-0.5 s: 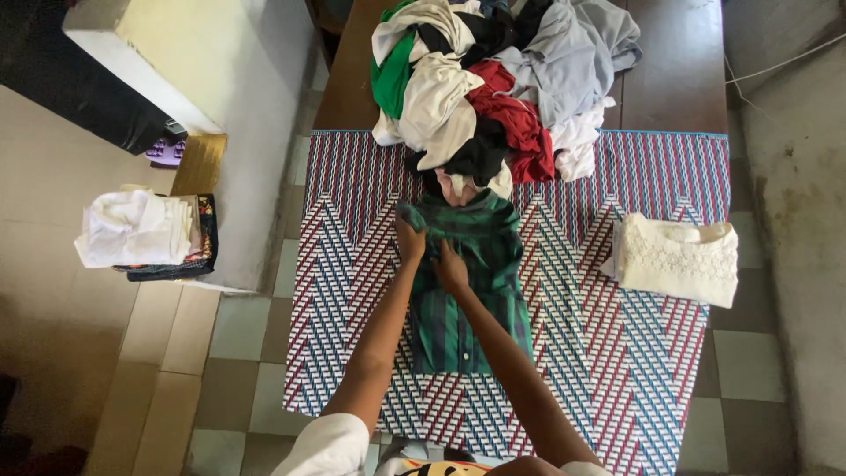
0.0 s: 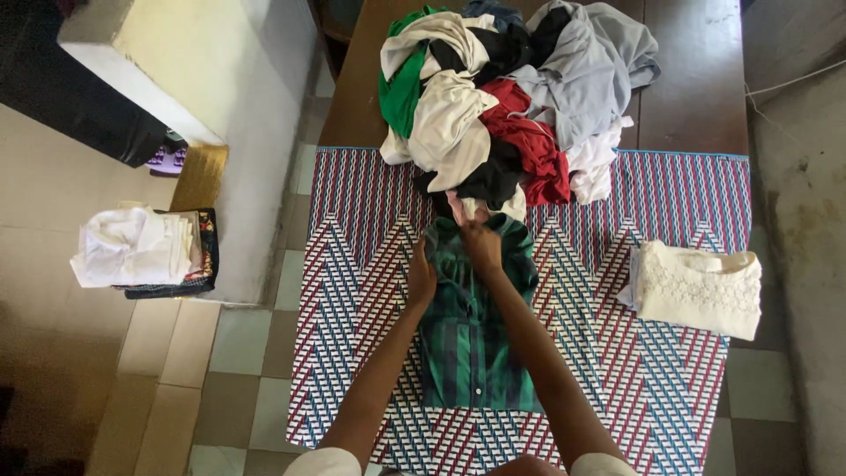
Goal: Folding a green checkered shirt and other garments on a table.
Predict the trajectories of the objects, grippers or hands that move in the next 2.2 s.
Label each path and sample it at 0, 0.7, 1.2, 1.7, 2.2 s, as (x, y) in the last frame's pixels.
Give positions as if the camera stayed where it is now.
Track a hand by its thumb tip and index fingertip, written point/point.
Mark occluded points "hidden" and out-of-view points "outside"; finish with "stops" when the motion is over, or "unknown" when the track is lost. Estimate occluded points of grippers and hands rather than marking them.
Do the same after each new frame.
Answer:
green checkered shirt: (478, 315) (471, 316) (468, 313) (466, 297) (466, 297)
left hand: (428, 260)/(423, 233) (463, 264)/(442, 237) (484, 237)/(469, 215) (499, 192)/(491, 193) (393, 338)/(419, 322)
right hand: (463, 230)/(466, 231) (470, 233)/(482, 215) (503, 253)/(524, 238) (484, 264)/(492, 247) (530, 368)/(516, 341)

